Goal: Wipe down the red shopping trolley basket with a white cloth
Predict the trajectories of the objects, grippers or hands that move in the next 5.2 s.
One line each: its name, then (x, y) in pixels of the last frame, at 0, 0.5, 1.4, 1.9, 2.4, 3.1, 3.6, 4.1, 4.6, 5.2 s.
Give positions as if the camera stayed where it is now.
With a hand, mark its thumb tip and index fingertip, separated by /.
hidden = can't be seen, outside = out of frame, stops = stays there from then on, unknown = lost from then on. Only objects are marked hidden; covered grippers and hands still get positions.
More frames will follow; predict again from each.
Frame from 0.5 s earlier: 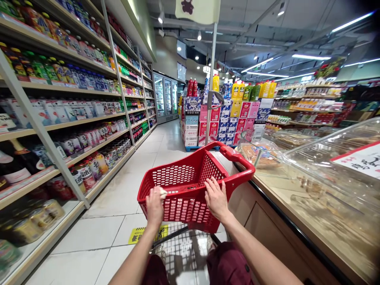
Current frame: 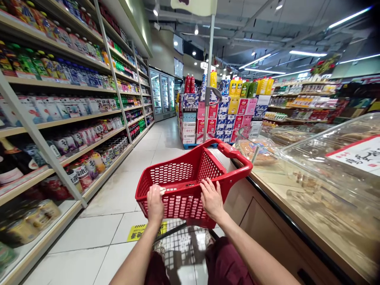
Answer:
red shopping trolley: (186, 190) (187, 189) (182, 188) (184, 188) (183, 184) (185, 181) (187, 184) stops
white cloth: (161, 191) (187, 189) (178, 188) (210, 175) (212, 172) (215, 167) (233, 160) (230, 162) (218, 172) (233, 170)
left hand: (164, 196)/(168, 183) (178, 195)/(182, 185) (165, 206)/(165, 190) (174, 203)/(176, 188) (175, 199)/(176, 187) (176, 199)/(177, 186) (177, 204)/(178, 188) stops
right hand: (201, 193)/(198, 184) (197, 196)/(194, 187) (181, 189)/(179, 188) (215, 179)/(208, 173) unknown

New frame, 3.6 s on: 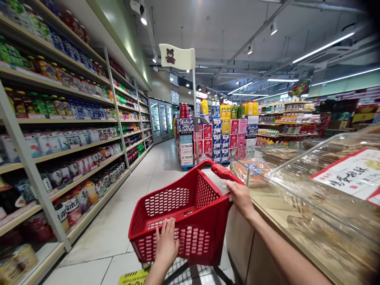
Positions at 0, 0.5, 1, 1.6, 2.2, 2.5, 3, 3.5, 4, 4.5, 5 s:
red shopping trolley: (183, 215) (184, 217) (183, 215) (184, 214) (185, 218) (187, 218) (184, 225) (183, 220) (183, 216) stops
white cloth: (227, 185) (225, 188) (214, 199) (230, 196) (200, 223) (189, 239) (149, 247) (165, 228) (180, 242) (197, 207) (206, 224)
left hand: (172, 241)/(174, 220) (174, 237)/(173, 218) (172, 240)/(172, 219) (172, 239)/(172, 219) (169, 243)/(171, 221) (158, 246)/(164, 224) (131, 253)/(140, 229) (141, 250)/(150, 229) (154, 244)/(163, 223) (169, 238)/(176, 217) (178, 234)/(185, 213)
right hand: (228, 191)/(219, 184) (226, 194)/(220, 186) (224, 201)/(218, 196) (232, 213)/(227, 206) (204, 225)/(198, 220) (192, 244)/(185, 240) (150, 254)/(144, 247) (168, 245)/(163, 239) (181, 241)/(177, 239) (201, 227)/(196, 221) (212, 226)/(205, 223)

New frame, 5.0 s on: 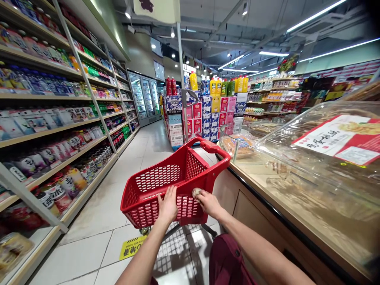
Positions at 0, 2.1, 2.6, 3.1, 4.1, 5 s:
red shopping trolley: (173, 187) (190, 193) (179, 197) (169, 200) (173, 207) (179, 199)
white cloth: (197, 193) (197, 183) (198, 181) (199, 179) (188, 221) (165, 226)
right hand: (202, 194)/(196, 193) (202, 182)/(199, 178) unknown

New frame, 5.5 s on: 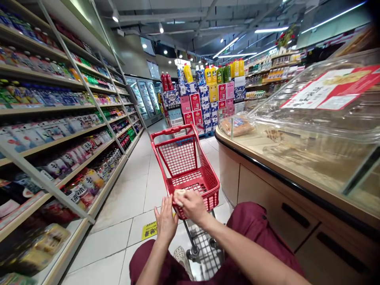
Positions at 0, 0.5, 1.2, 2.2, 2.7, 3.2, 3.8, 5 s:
white cloth: (179, 196) (203, 189) (187, 194) (202, 187) (185, 195) (194, 192) (195, 188) (197, 186)
left hand: (173, 214)/(172, 196) (175, 214)/(172, 194) (174, 212)/(173, 193) (177, 212)/(176, 194) (175, 215)/(178, 195) (174, 214)/(178, 195) (180, 210)/(181, 192) (178, 210)/(179, 193)
right hand: (188, 199)/(183, 194) (201, 196)/(196, 189) (196, 199)/(191, 193) (203, 194)/(198, 187) (198, 198)/(189, 192) (199, 196)/(192, 190) (201, 193)/(195, 186) (206, 189)/(199, 182)

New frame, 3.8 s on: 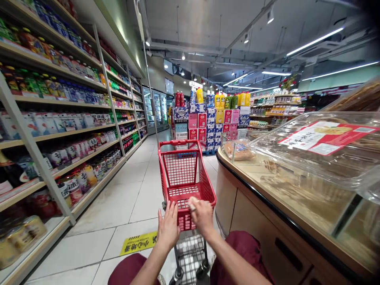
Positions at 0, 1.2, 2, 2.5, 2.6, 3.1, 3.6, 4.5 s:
white cloth: (192, 203) (194, 203) (183, 206) (186, 209) (193, 206) (193, 205) (205, 215) (194, 211)
left hand: (174, 225)/(178, 205) (172, 224)/(176, 206) (173, 225)/(176, 206) (184, 217)/(183, 202) (193, 214)/(192, 200) (195, 210)/(199, 203) (199, 213)/(203, 208) (191, 209)/(194, 206)
right hand: (198, 210)/(193, 202) (203, 207)/(197, 199) (194, 210)/(188, 202) (190, 208)/(184, 201) (199, 202)/(192, 198) (206, 205)/(203, 196) (211, 209)/(208, 198) (203, 205)/(206, 196)

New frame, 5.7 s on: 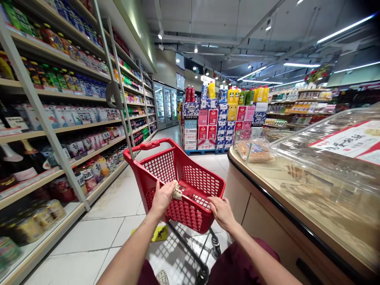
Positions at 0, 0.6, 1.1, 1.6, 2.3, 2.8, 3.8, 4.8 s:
white cloth: (177, 192) (184, 191) (224, 184) (213, 183) (223, 191) (188, 179) hidden (223, 180)
left hand: (177, 192)/(184, 187) (178, 190)/(184, 184) (161, 179)/(162, 172) (164, 180)/(166, 175) (161, 187)/(162, 176) (155, 190)/(159, 178) (158, 192)/(161, 177) (177, 196)/(180, 181)
right hand: (211, 203)/(206, 198) (210, 194)/(207, 191) (224, 186)/(219, 179) (213, 184)/(207, 178) (208, 185)/(203, 177) (190, 187)/(184, 178) unknown

